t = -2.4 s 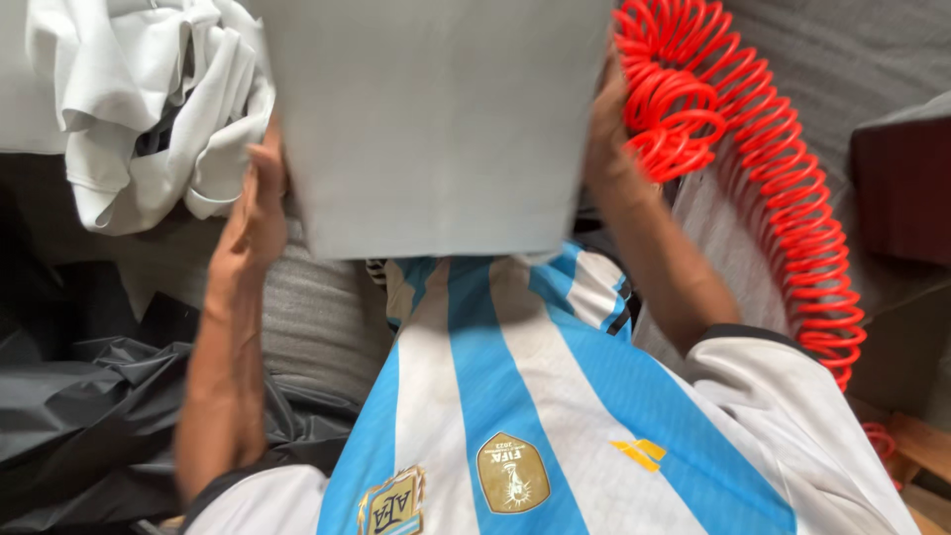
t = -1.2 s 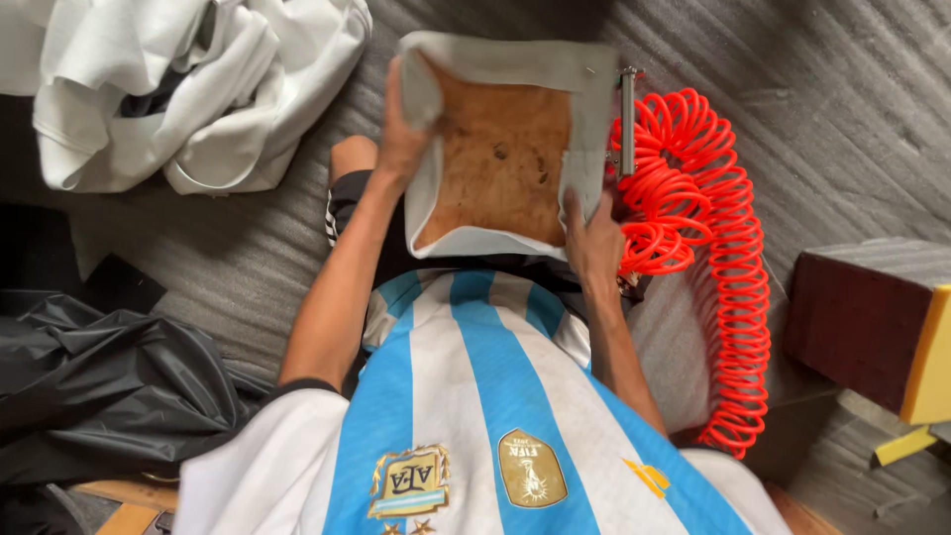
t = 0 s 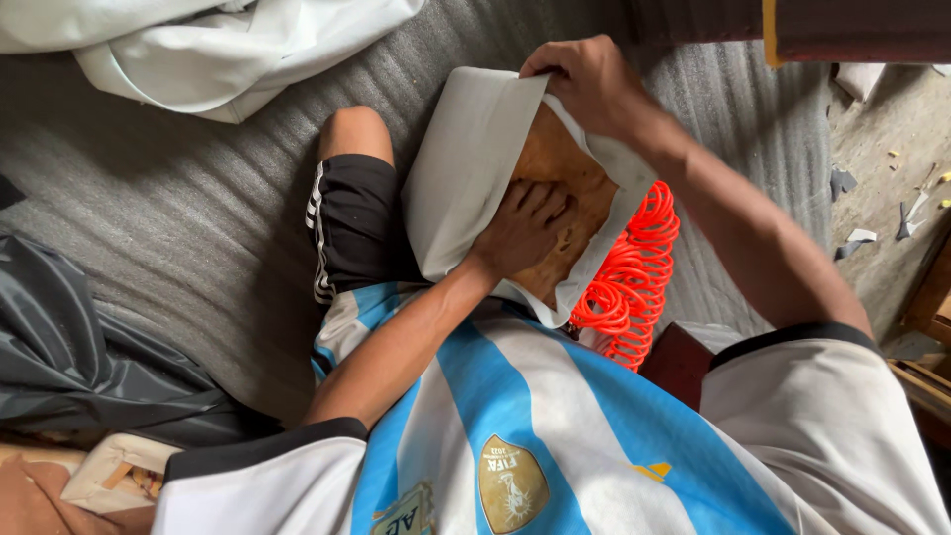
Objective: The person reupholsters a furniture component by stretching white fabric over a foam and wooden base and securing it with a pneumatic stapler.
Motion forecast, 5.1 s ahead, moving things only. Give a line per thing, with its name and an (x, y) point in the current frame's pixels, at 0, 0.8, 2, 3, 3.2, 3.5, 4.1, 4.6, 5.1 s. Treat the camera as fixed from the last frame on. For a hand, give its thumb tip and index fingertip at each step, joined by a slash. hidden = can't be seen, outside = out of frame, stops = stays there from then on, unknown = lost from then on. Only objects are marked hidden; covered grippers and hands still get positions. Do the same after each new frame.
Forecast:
white fabric-covered wooden stool: (513, 190) (517, 192) (522, 218) (518, 202) (532, 217) (546, 262) (538, 242) (539, 225) (548, 224)
left hand: (552, 234)/(570, 200) (565, 235)/(569, 174) (556, 239)/(560, 198) (554, 247)/(559, 222) (553, 278)/(559, 246) (487, 87)/(491, 75) (526, 110)/(544, 121) (533, 82)/(527, 54) (535, 169)/(550, 179)
right hand: (535, 83)/(525, 73) (525, 88)/(519, 72) (529, 145)/(534, 115) (536, 167)/(542, 150) (540, 187)/(531, 180) (536, 254)/(538, 243) (537, 273)/(562, 257) (534, 271)/(555, 253) (526, 267)/(547, 252)

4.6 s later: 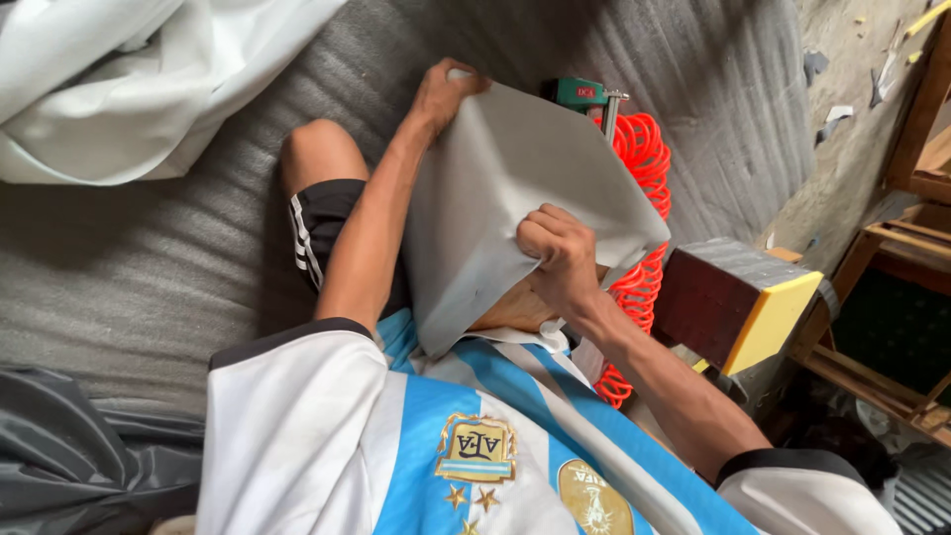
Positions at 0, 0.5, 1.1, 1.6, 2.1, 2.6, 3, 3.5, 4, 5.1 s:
white fabric-covered wooden stool: (523, 208) (530, 216) (559, 211) (550, 206) (559, 218) (552, 197) (562, 186) (553, 180) (524, 185) (521, 180)
green pneumatic stapler: (588, 101) (588, 101) (588, 101) (588, 101) (604, 110) (617, 118) (626, 124) (643, 149) (575, 192) (616, 196)
orange coiled air hose: (639, 245) (639, 245) (639, 245) (639, 245) (639, 245) (639, 245) (654, 210) (645, 243) (655, 227) (657, 252)
left hand: (486, 48)/(472, 17) (506, 165)/(524, 165) (493, 183)/(459, 173) (448, 174)/(437, 194) (507, 143)/(507, 120) (482, 175)/(481, 105) (489, 169)/(469, 87) (486, 164)/(462, 85) (486, 164)/(467, 83) (513, 153)/(522, 128)
right hand: (527, 263)/(543, 246) (518, 262)/(535, 248) (473, 202)/(485, 184) (460, 203)/(476, 185) (457, 201)/(476, 175) (542, 215)/(562, 194) (571, 92)/(576, 89) (639, 111)/(635, 121) (597, 238)/(578, 247) (633, 219)/(616, 232)

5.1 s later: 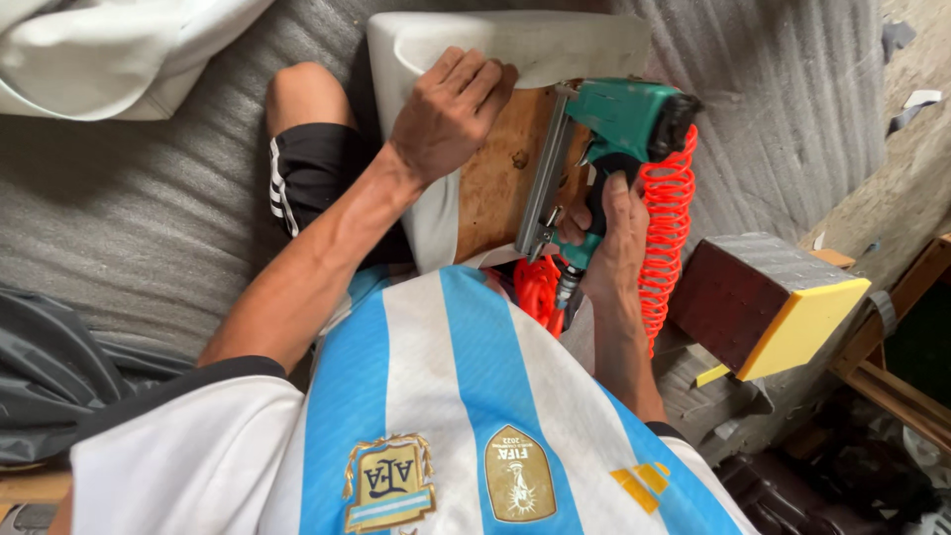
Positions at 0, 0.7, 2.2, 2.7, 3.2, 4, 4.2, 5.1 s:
white fabric-covered wooden stool: (502, 134) (483, 125) (485, 136) (473, 135) (458, 132) (472, 132) (464, 124) (466, 70)
green pneumatic stapler: (609, 156) (546, 127) (670, 131) (652, 122) (605, 118) (699, 69) (628, 39) (737, 115)
orange coiled air hose: (664, 230) (642, 191) (684, 224) (680, 218) (665, 211) (631, 240) (605, 195) (709, 206)
left hand: (494, 102)/(504, 73) (472, 144)/(482, 115) (547, 77)/(567, 25) (528, 107)/(543, 74) (514, 159)/(528, 121) (381, 108)/(338, 49) (322, 67)/(296, 0) (523, 26)/outside
right hand: (625, 181)/(609, 198) (544, 167)/(529, 166) (666, 160)/(633, 167) (633, 148)/(607, 146) (586, 140)/(567, 156) (684, 64)/(681, 76) (606, 55)/(616, 61) (597, 126)/(604, 104)

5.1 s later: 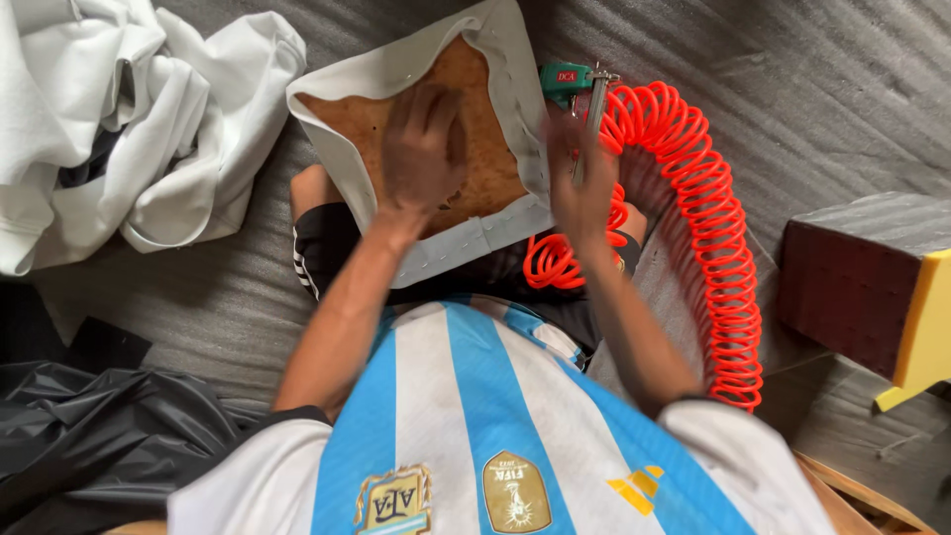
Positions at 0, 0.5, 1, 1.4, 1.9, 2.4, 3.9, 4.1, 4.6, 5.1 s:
green pneumatic stapler: (580, 92) (580, 92) (580, 92) (580, 92) (580, 92) (580, 92) (580, 92) (580, 92) (589, 89) (610, 66)
left hand: (456, 103)/(442, 67) (498, 44)/(474, 52) (498, 40)/(485, 31) (488, 56)/(493, 25) (495, 68)/(506, 43) (497, 49)/(495, 43) (522, 104)/(513, 53) (523, 104)/(517, 53) (515, 106)/(512, 55) (511, 111)/(508, 61)
right hand: (548, 143)/(547, 125) (536, 56)/(530, 55) (499, 30)/(496, 13) (508, 43)/(510, 24) (526, 53)/(534, 11) (525, 49)/(526, 12) (531, 143)/(564, 114) (525, 146)/(559, 117) (505, 150)/(511, 139) (558, 129)/(573, 119)

